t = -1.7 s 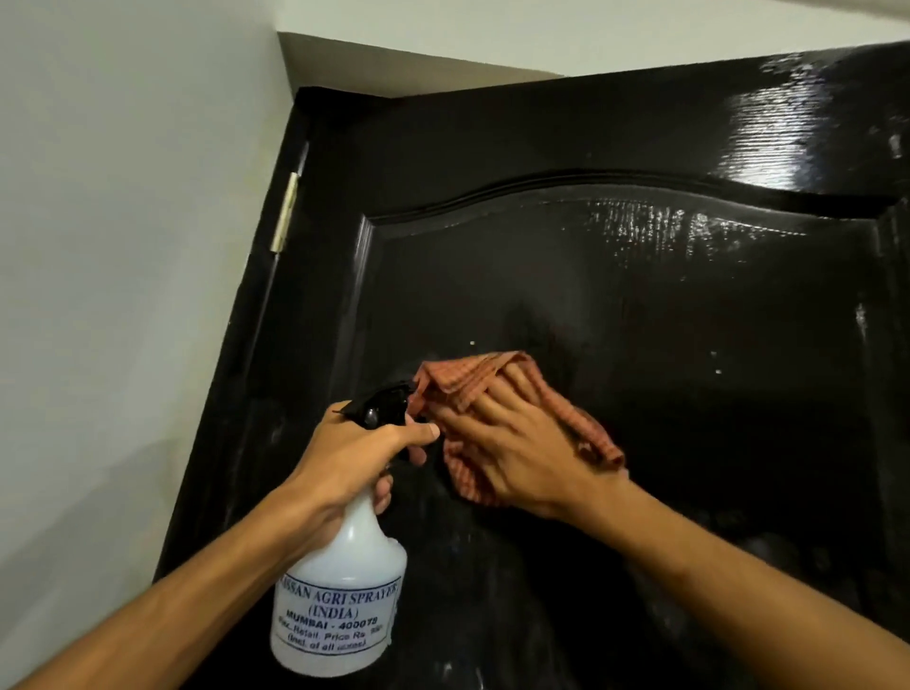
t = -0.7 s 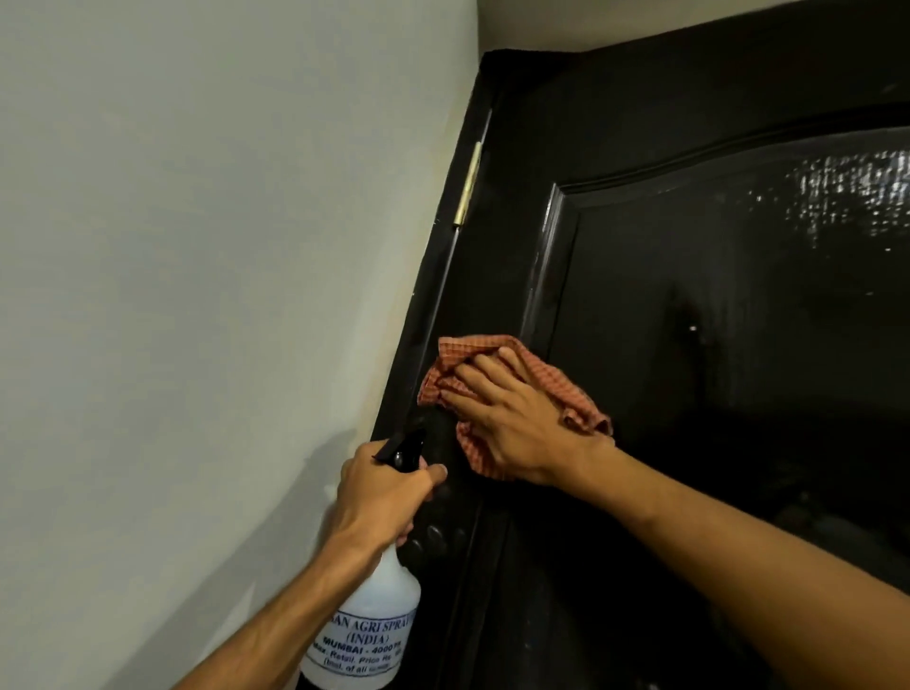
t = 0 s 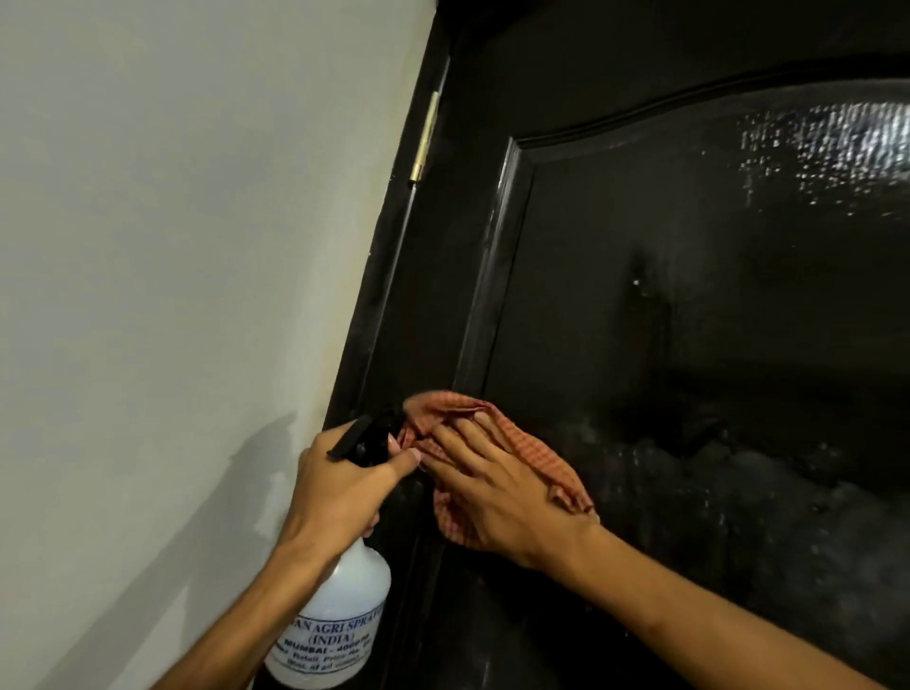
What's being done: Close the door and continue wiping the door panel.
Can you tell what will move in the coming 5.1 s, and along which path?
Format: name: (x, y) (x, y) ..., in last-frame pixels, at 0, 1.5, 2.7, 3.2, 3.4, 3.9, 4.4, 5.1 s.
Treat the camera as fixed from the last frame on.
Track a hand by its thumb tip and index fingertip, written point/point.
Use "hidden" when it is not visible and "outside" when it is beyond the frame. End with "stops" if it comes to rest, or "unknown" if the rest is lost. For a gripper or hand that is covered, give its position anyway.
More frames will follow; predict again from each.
white spray bottle with black trigger: (341, 569) outside outside outside outside outside (348, 689) outside
red-orange checkered cloth: (486, 465) outside outside outside outside (635, 566) (551, 498) (392, 524)
left hand: (415, 447)/(397, 457) outside outside (821, 675)/outside (706, 630)/(687, 664) (533, 583)/(512, 610) (422, 557)/(405, 569) (337, 564)/(323, 572)
right hand: (454, 493)/(433, 448) outside outside (863, 685)/(833, 587) (825, 569)/(832, 485) (604, 609)/(571, 532) (500, 514)/(494, 454) (368, 569)/(354, 515)

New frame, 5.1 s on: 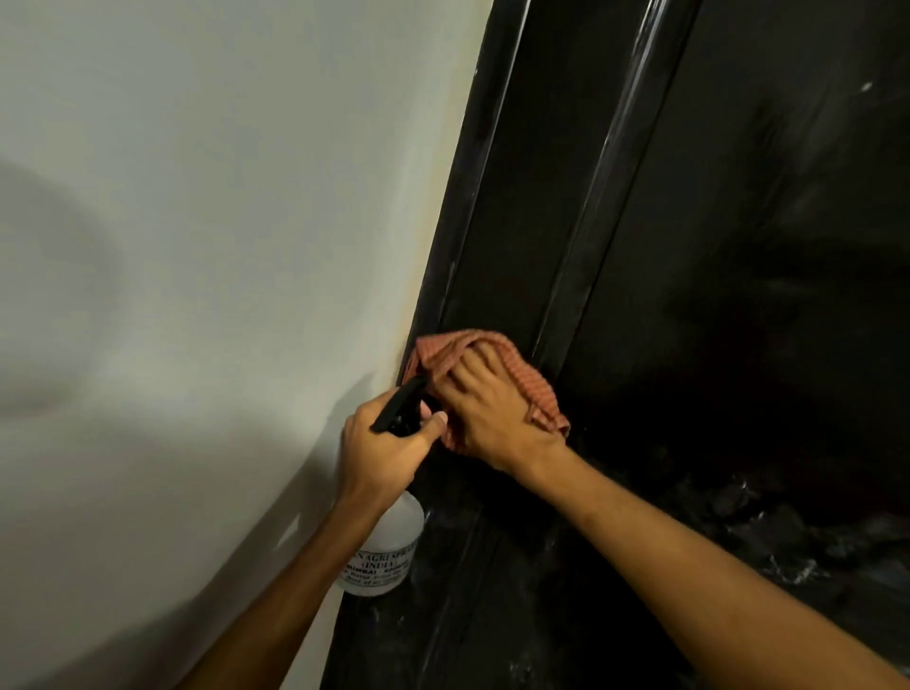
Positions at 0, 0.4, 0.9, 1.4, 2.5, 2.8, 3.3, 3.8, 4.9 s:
white spray bottle with black trigger: (387, 509) (416, 533) (615, 628) outside outside outside outside (475, 671) (357, 639)
red-orange checkered cloth: (481, 387) (576, 413) outside outside outside outside (870, 576) (609, 558) (486, 437)
left hand: (438, 414)/(426, 418) (472, 438)/(460, 448) (685, 529)/(668, 541) outside outside outside (663, 614)/(651, 631) (538, 566)/(527, 581) (408, 537)/(400, 541)
right hand: (458, 423)/(444, 376) (548, 440)/(531, 385) outside outside outside outside (780, 571)/(800, 489) (585, 609)/(550, 526) (456, 464)/(440, 408)

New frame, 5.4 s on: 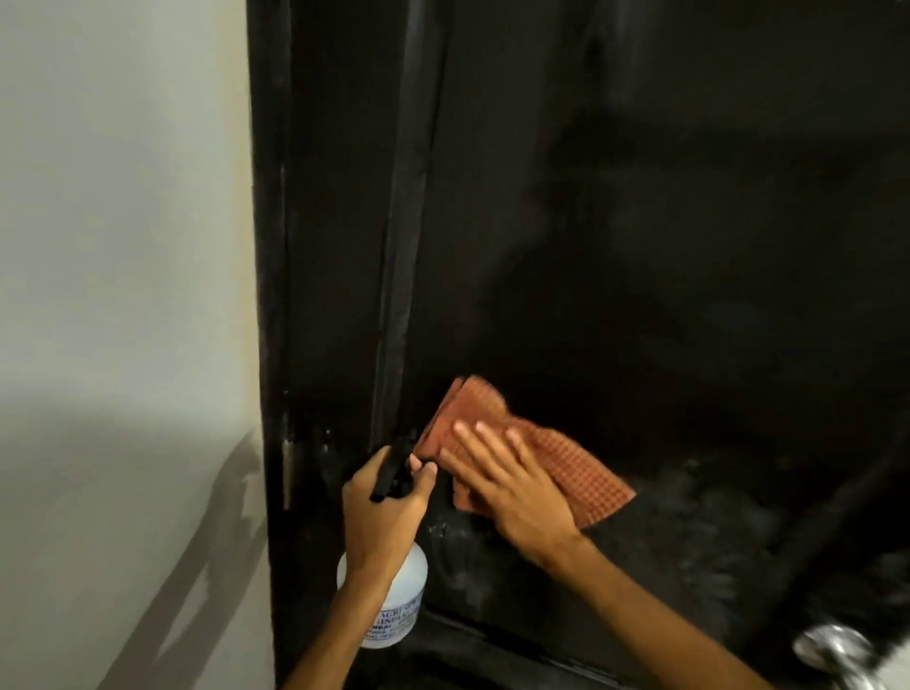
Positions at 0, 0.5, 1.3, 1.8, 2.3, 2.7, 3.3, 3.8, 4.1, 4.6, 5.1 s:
white spray bottle with black trigger: (387, 562) (539, 588) (748, 649) (628, 612) (493, 596) (381, 599) (288, 582) (269, 609) (320, 608) (445, 640) (614, 687)
red-orange checkered cloth: (512, 451) (666, 505) outside (831, 499) (616, 482) (489, 469) (373, 407) (359, 445) (444, 490) (606, 512) (796, 597)
left hand: (431, 469)/(424, 477) (588, 497)/(582, 509) (828, 587)/(811, 592) (671, 536)/(671, 552) (529, 509)/(526, 516) (418, 501)/(414, 500) (317, 488)/(314, 494) (298, 517)/(294, 517) (357, 520)/(352, 519) (484, 551)/(482, 559) (671, 608)/(664, 625)
right hand: (497, 501)/(453, 444) (653, 547)/(615, 472) (885, 565)/outside (755, 490)/(795, 434) (591, 526)/(557, 457) (463, 502)/(435, 459) (355, 428)/(332, 398) (353, 464)/(324, 435) (434, 512)/(408, 481) (614, 535)/(590, 492) (781, 596)/(806, 553)

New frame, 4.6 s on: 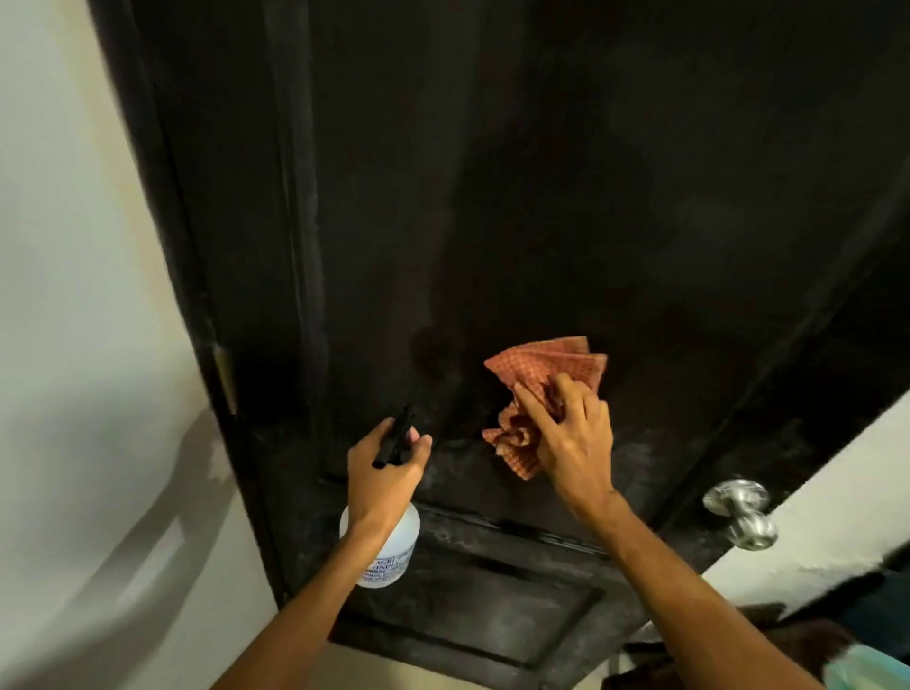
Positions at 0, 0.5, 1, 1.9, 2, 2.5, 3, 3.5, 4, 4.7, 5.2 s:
white spray bottle with black trigger: (384, 512) (536, 542) (626, 548) (629, 540) (610, 540) (533, 533) (468, 514) (412, 520) (485, 539) (596, 564) (616, 528)
red-orange checkered cloth: (545, 398) (713, 464) (742, 493) (814, 471) (742, 488) (625, 499) (595, 426) (487, 415) (588, 495) (712, 496) (736, 474)
left hand: (424, 437)/(420, 443) (596, 478)/(586, 491) (695, 493)/(684, 500) (682, 491)/(678, 499) (657, 483)/(656, 496) (591, 475)/(574, 479) (520, 459)/(504, 460) (466, 452)/(448, 447) (543, 481)/(525, 482) (658, 519)/(645, 515) (681, 485)/(662, 482)
right hand: (551, 419)/(530, 380) (701, 465)/(728, 426) (736, 497)/(765, 457) (794, 478)/(839, 449) (720, 502)/(750, 458) (623, 515)/(608, 461) (588, 441)/(579, 401) (459, 452)/(463, 401) (578, 503)/(565, 469) (695, 511)/(716, 466) (731, 481)/(753, 440)

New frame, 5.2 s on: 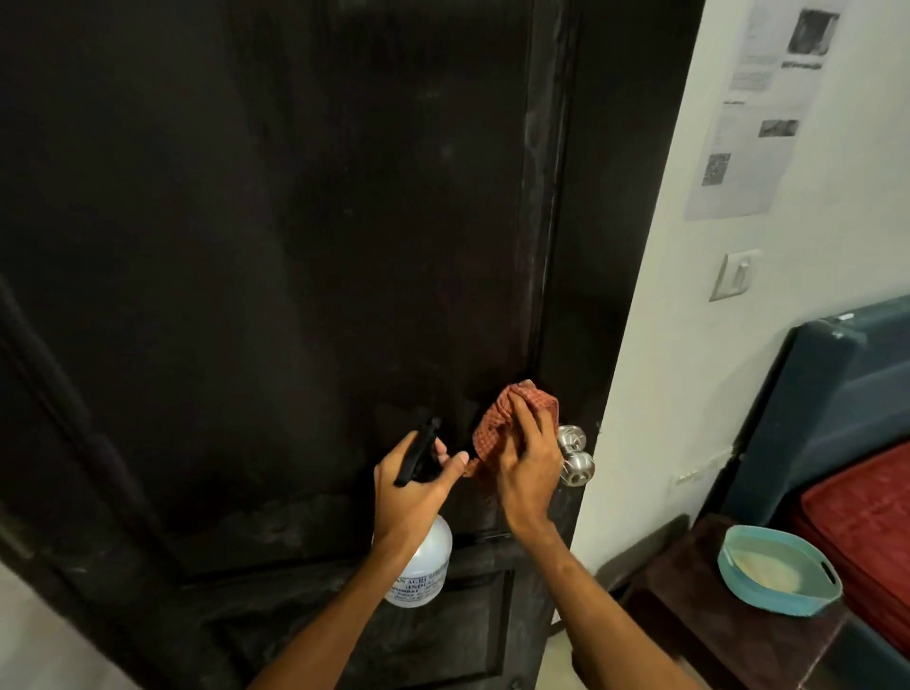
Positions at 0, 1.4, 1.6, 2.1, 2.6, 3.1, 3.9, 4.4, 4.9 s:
white spray bottle with black trigger: (415, 526) (433, 344) (430, 298) (376, 246) (407, 235) (430, 105) outside outside outside
red-orange checkered cloth: (513, 427) (537, 265) (534, 258) (484, 192) (532, 171) outside outside outside outside
left hand: (463, 459)/(445, 464) (508, 235)/(480, 251) (512, 176)/(482, 199) (459, 115)/(429, 135) (493, 101)/(466, 127) outside outside outside outside
right hand: (514, 434)/(514, 393) (530, 267)/(523, 217) (518, 253)/(517, 209) (453, 225)/(444, 161) (495, 210)/(505, 143) (519, 35)/outside outside outside outside

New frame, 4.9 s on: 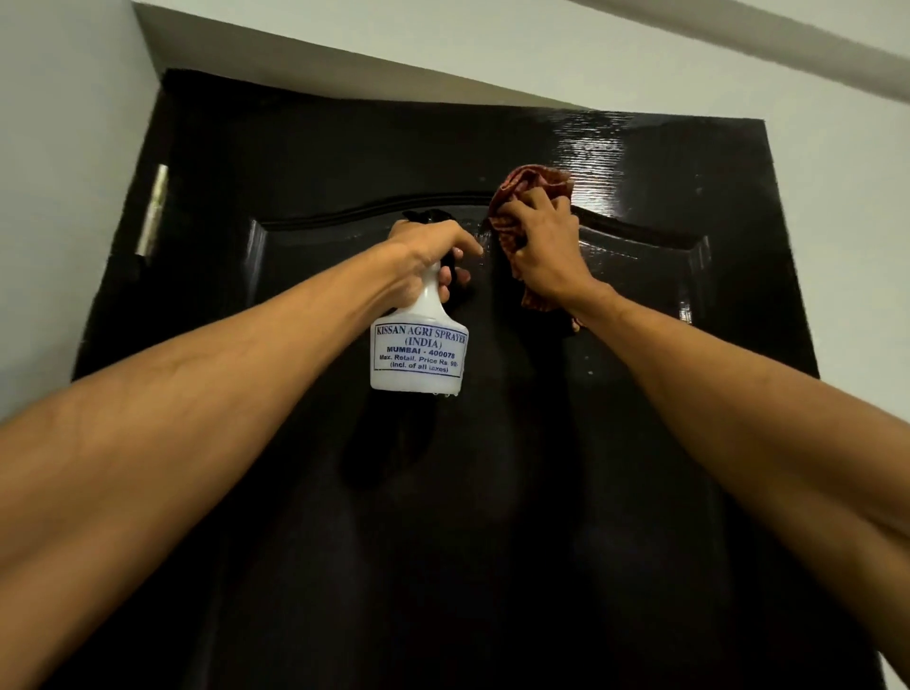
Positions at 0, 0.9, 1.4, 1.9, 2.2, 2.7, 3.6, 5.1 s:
white spray bottle with black trigger: (422, 313) (145, 339) (94, 449) outside outside outside outside outside
red-orange checkered cloth: (532, 228) (284, 247) (262, 351) (229, 564) outside (239, 458) (211, 627) outside
left hand: (480, 254)/(462, 256) (208, 276)/(202, 276) (173, 363)/(165, 363) (124, 617)/(114, 623) outside (100, 607)/(90, 609) outside outside
right hand: (516, 241)/(504, 208) (261, 268)/(247, 234) (227, 388)/(217, 343) (192, 623)/(181, 574) outside (213, 483)/(211, 451) outside/(175, 637) outside

